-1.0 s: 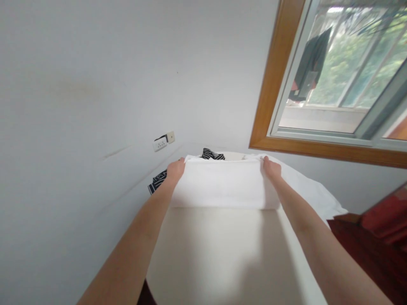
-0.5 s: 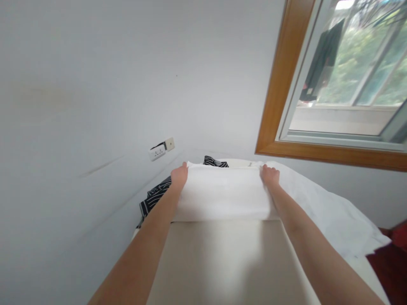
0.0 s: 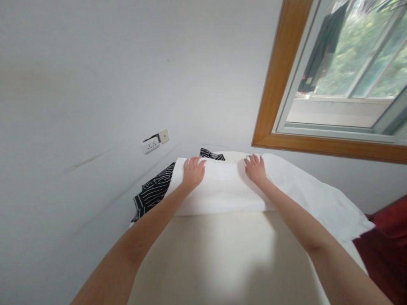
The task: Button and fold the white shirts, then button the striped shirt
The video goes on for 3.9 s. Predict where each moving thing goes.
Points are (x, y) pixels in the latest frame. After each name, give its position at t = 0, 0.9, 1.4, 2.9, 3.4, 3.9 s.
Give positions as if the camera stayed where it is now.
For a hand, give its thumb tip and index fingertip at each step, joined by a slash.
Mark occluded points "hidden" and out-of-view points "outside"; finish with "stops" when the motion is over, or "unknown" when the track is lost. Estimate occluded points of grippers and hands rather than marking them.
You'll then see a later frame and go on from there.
white shirt: (221, 188) (235, 293) outside stops
left hand: (203, 168)/(206, 162) (220, 255)/(222, 234) (230, 219)/(234, 211) (184, 214)/(185, 201) (226, 282)/(232, 255) (200, 293)/(203, 262)
right hand: (248, 167)/(245, 160) (247, 257)/(246, 234) (237, 221)/(233, 206) (276, 222)/(278, 210) (234, 287)/(230, 257) outside/(278, 272)

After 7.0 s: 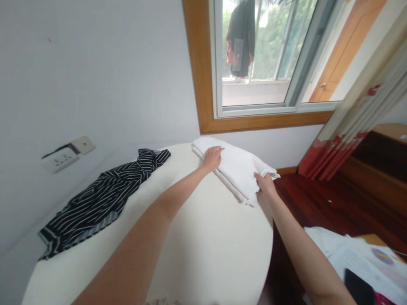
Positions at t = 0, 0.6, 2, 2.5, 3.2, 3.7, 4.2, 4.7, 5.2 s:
white shirt: (238, 168) (234, 166) (223, 181) stops
black shirt with white stripes: (105, 195) (105, 195) (103, 196) (114, 211) (124, 236) (122, 248) (135, 254) (129, 267) (129, 265)
left hand: (218, 155)/(223, 148) (218, 177)/(230, 171) (110, 213)/(110, 213) (178, 228)/(178, 231) (174, 251)/(179, 256) (164, 213)/(160, 210) (169, 234)/(173, 234) (151, 240)/(156, 230) (133, 209)/(142, 198)

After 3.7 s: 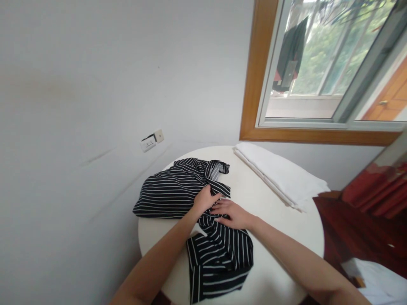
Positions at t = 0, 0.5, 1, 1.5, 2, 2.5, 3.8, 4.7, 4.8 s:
black shirt with white stripes: (194, 208) (200, 216) (200, 222) (197, 222) (196, 221) (202, 227) (219, 209) (235, 224) (235, 224)
left hand: (219, 193)/(214, 191) (226, 208)/(228, 209) (217, 206)/(218, 202) (205, 181)/(205, 177) (199, 177)/(201, 174) unknown
right hand: (218, 219)/(210, 214) (245, 189)/(239, 178) (251, 184)/(244, 182) (232, 208)/(224, 199) (236, 191)/(233, 193) (237, 196)/(235, 194) (264, 171)/(267, 169) (269, 169)/(272, 170) (267, 169)/(270, 169)

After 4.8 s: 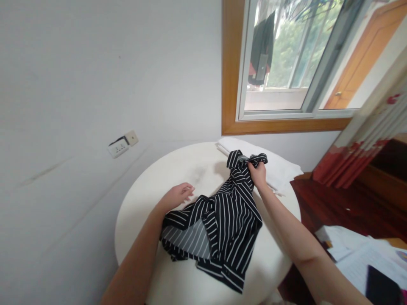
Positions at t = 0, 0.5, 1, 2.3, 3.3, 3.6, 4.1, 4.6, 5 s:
black shirt with white stripes: (224, 220) (231, 229) (226, 230) (204, 229) (207, 225) (207, 226) (209, 224) stops
left hand: (196, 191)/(196, 193) (221, 205)/(226, 210) (197, 196)/(201, 194) (151, 182)/(148, 179) (135, 186)/(130, 179) (179, 182)/(182, 180) (203, 194)/(204, 188) (189, 187)/(195, 181) (191, 185)/(189, 179)
right hand: (250, 162)/(252, 162) (238, 169)/(238, 172) (242, 180)/(248, 186) (225, 191)/(227, 185) (245, 178)/(243, 177) (246, 177)/(241, 175) (242, 180)/(241, 176) (233, 181)/(230, 180) (229, 187)/(234, 187)

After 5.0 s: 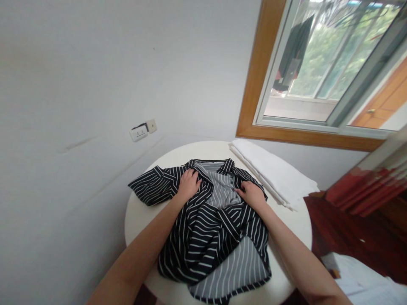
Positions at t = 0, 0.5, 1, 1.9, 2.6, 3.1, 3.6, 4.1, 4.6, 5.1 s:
left hand: (199, 180)/(198, 174) (210, 183)/(207, 174) (207, 194)/(208, 182) (206, 184)/(209, 175) (208, 184)/(208, 175) (207, 185)/(206, 170) (205, 182)/(205, 172) (202, 181)/(205, 176) (186, 177)/(180, 171) (184, 175)/(184, 167)
right hand: (237, 189)/(242, 190) (232, 178)/(228, 178) (217, 206)/(219, 206) (221, 206)/(218, 192) (218, 172)/(216, 173) (218, 166)/(217, 167) (215, 169)/(212, 167) (210, 178)/(208, 171) (211, 172)/(211, 166) (213, 169)/(211, 165)

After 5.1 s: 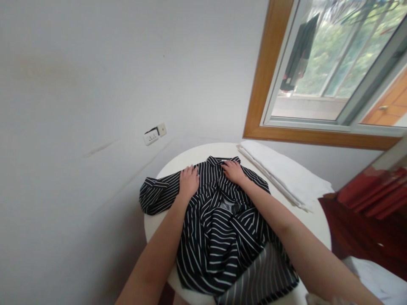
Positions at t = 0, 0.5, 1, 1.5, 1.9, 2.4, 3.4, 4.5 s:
left hand: (197, 176)/(196, 168) (203, 181)/(201, 173) (220, 188)/(220, 180) unknown
right hand: (224, 170)/(222, 166) (227, 189)/(228, 179) (242, 182)/(241, 173) (271, 171)/(268, 173) (263, 181)/(269, 178) (281, 183)/(274, 182) unknown

